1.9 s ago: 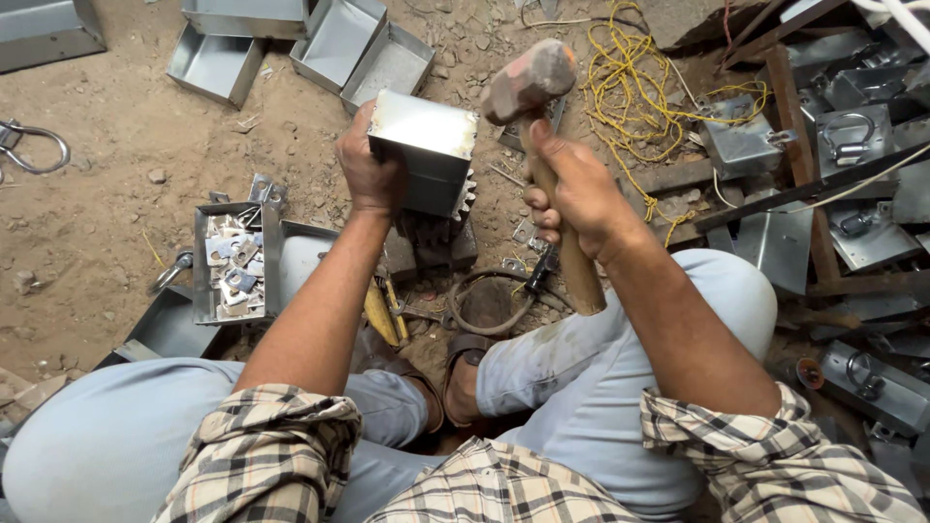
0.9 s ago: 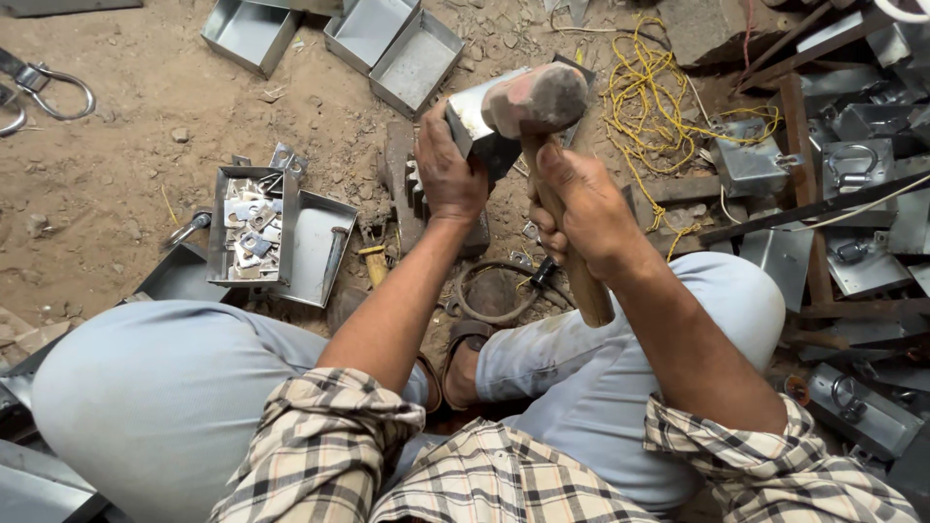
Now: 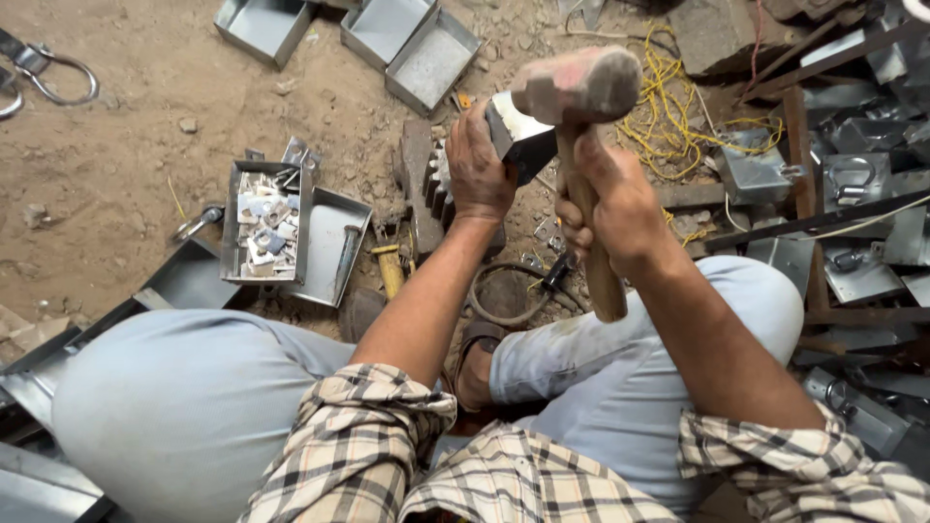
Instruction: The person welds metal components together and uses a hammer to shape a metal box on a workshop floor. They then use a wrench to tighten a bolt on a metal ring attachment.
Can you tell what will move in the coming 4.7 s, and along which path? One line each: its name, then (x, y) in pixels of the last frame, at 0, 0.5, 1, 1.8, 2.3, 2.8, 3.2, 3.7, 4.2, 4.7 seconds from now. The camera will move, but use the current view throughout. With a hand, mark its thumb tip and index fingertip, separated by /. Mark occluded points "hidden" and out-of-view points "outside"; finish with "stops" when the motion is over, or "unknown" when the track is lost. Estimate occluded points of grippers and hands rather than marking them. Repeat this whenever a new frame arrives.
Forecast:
wooden-handled hammer: (577, 145) (554, 131) (541, 124) (540, 99) (541, 116) (559, 152) (559, 168) (603, 207) (570, 191) (563, 185)
welded open sheet-metal box: (523, 134) (533, 128) (537, 120) (536, 115) (529, 123) (514, 141) (509, 146) (443, 148) stops
left hand: (520, 141)/(484, 100) (529, 136)/(482, 101) (527, 136)/(484, 102) (526, 136)/(482, 99) (517, 139)/(477, 105) (524, 139)/(479, 104) (506, 148)/(468, 108) (492, 128)/(493, 119) (462, 164)/(483, 132) (484, 131)/(478, 130)
right hand: (588, 141)/(563, 190) (565, 123)/(555, 185) (552, 101)/(544, 170) (548, 82)/(541, 159) (544, 113)/(540, 178) (567, 151)/(553, 207) (581, 167)/(552, 221) (631, 193)/(585, 232) (591, 190)/(557, 232) (578, 179)/(552, 225)

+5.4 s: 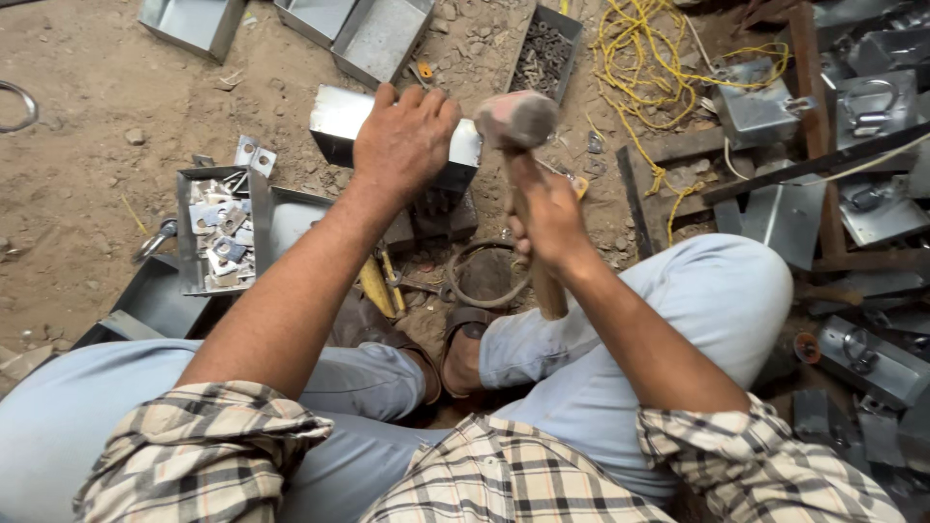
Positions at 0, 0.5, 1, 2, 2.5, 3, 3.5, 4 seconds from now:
wooden-handled hammer: (523, 167) (529, 149) (519, 148) (519, 201) (515, 169) (516, 150) (527, 177) (560, 188)
left hand: (440, 120)/(436, 118) (437, 122)/(436, 120) (438, 124)/(435, 124) (438, 121)/(435, 118) (439, 125)/(438, 123) (439, 127)/(436, 124) (432, 123)/(435, 116) (416, 108)/(418, 114)
right hand: (528, 156)/(513, 205) (537, 142)/(518, 192) (528, 135)/(516, 189) (526, 192)/(514, 234) (525, 156)/(508, 196) (529, 137)/(513, 191) (537, 163)/(517, 203) (572, 172)/(543, 217)

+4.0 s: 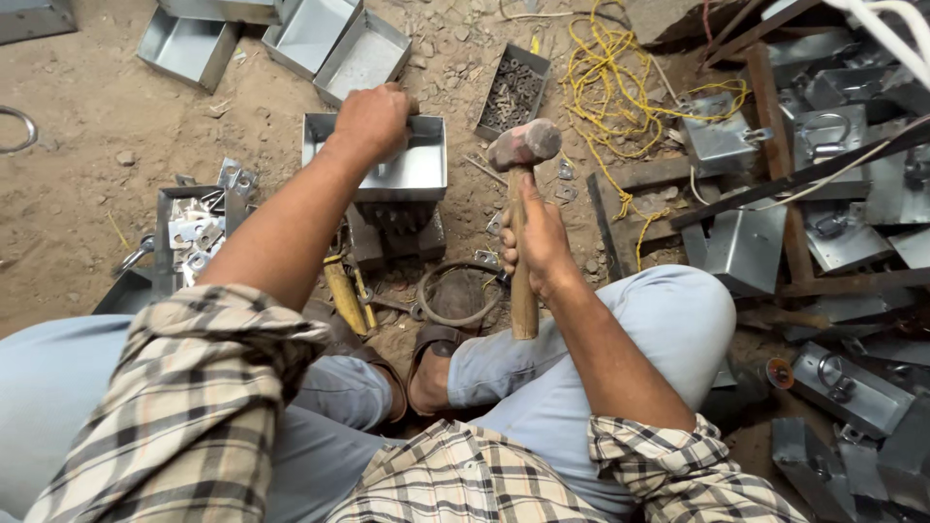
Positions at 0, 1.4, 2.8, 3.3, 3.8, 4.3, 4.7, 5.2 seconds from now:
wooden-handled hammer: (520, 192) (474, 187) (478, 153) (502, 197) (512, 188) (505, 188) (497, 187) (470, 179)
welded open sheet-metal box: (375, 157) (368, 141) (365, 147) (363, 153) (364, 132) (360, 141) (367, 140) (367, 140)
left hand: (393, 120)/(396, 126) (418, 111)/(399, 137) (416, 117)/(391, 148) (419, 152)/(399, 141) (358, 108)/(341, 102) (346, 115)/(336, 135) (400, 105)/(383, 126) (405, 101)/(389, 117)
right hand: (530, 176)/(506, 220) (481, 181)/(473, 225) (484, 144)/(475, 195) (507, 182)/(493, 223) (524, 172)/(503, 217) (515, 175)/(495, 220) (505, 184)/(491, 224) (479, 166)/(472, 211)

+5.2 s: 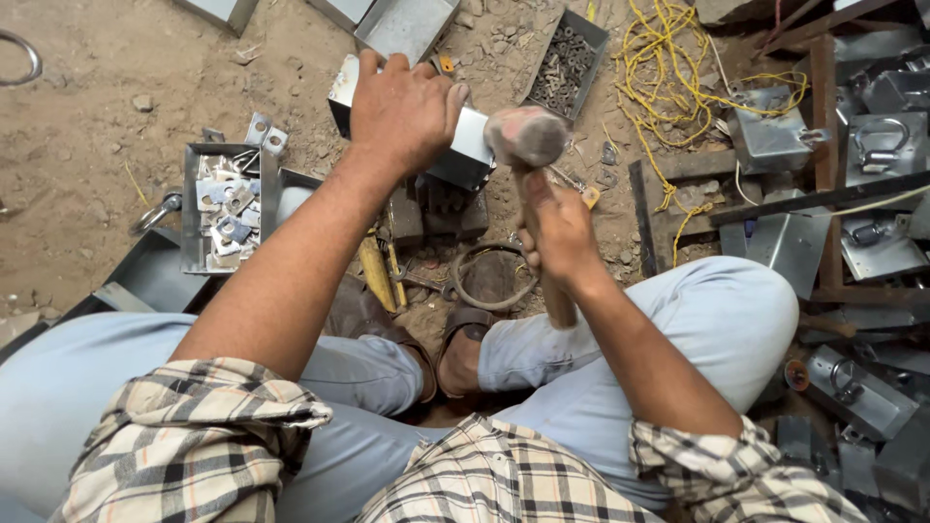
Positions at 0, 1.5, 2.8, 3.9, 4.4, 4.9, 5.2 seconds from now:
wooden-handled hammer: (530, 182) (548, 174) (560, 176) (537, 157) (540, 155) (570, 186) (587, 175)
welded open sheet-metal box: (411, 123) (404, 111) (411, 133) (407, 140) (408, 144) (434, 51) (423, 92)
left hand: (460, 83)/(435, 98) (432, 139)/(441, 81) (414, 156)/(431, 143) (449, 100)/(432, 114) (453, 114)/(438, 119) (455, 134)/(445, 111) (458, 150)/(454, 147)
right hand: (546, 171)/(525, 214) (559, 158)/(532, 202) (573, 162)/(541, 208) (543, 151)/(521, 200) (541, 150)/(525, 187) (586, 173)/(551, 218) (610, 182)/(568, 224)

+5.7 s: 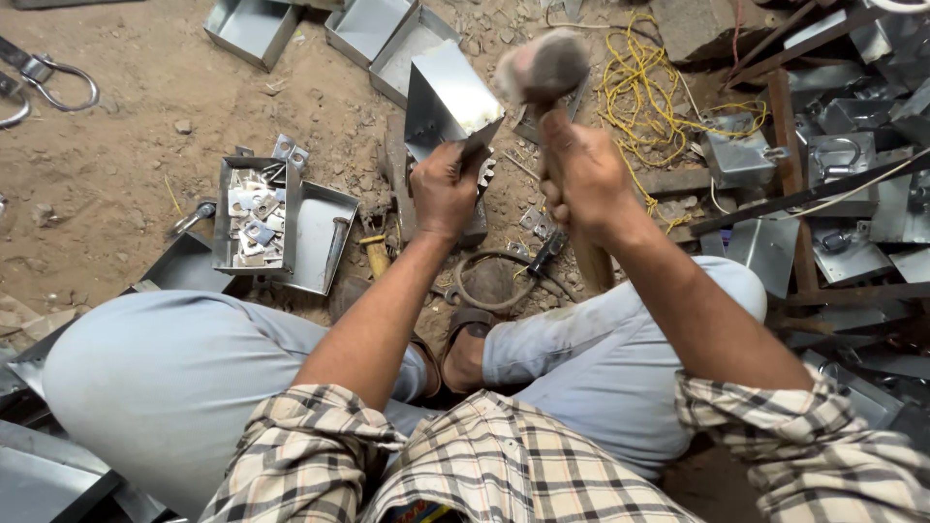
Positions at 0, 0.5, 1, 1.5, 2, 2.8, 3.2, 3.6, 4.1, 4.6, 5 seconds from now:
wooden-handled hammer: (552, 125) (531, 139) (529, 135) (524, 147) (525, 134) (546, 129) (553, 119) (539, 133) (545, 167) (564, 207) (570, 230)
welded open sheet-metal box: (452, 105) (450, 102) (449, 101) (450, 107) (445, 101) (457, 101) (456, 103) (457, 99) (440, 94) (447, 85) (453, 91)
left hand: (483, 151)/(480, 152) (486, 150)/(480, 146) (483, 150)/(481, 146) (488, 147)/(484, 146) (483, 150)/(481, 147) (484, 150)/(481, 145) (483, 153)/(478, 150) (484, 151)/(479, 146) (472, 146)/(469, 145) (466, 142)/(467, 131) (465, 140)/(462, 136)
right hand: (560, 111)/(549, 169) (532, 136)/(533, 189) (526, 138)/(534, 184) (527, 145)/(531, 192) (523, 134)/(535, 179) (545, 122)/(548, 172) (542, 122)/(549, 172) (537, 124)/(540, 173) (543, 163)/(531, 200) (551, 204)/(554, 223) (560, 217)/(566, 246)

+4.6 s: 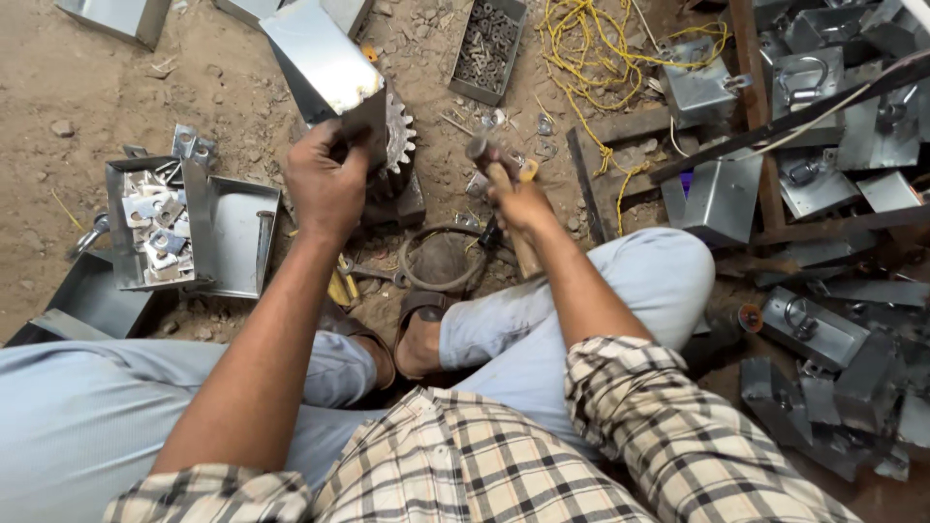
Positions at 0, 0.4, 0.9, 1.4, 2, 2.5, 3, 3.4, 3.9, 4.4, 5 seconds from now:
wooden-handled hammer: (501, 183) (515, 204) (506, 207) (514, 212) stops
gray galvanized metal box: (722, 200) (722, 200) (722, 200) (722, 200) (722, 192) (740, 196) (734, 203) (734, 202) (732, 202) (733, 202) (713, 184)
left hand: (364, 135)/(363, 123) (361, 135)/(358, 129) (368, 130)/(364, 125) (366, 141)/(362, 136) (353, 143)/(351, 136) (356, 145)/(357, 137) (355, 147)/(356, 139) (353, 148)/(353, 146) (357, 145)/(352, 144) (357, 146)/(355, 147) (362, 149)/(352, 153)
right hand: (488, 180)/(495, 200) (503, 190)/(515, 219) (499, 221)/(515, 217) (666, 225)/(650, 234) (687, 198)/(762, 188) (706, 210)/(777, 210) (699, 219)/(766, 219) (697, 224)/(766, 220) (694, 224)/(766, 222) (693, 225)/(761, 220) (683, 204)/(746, 188)

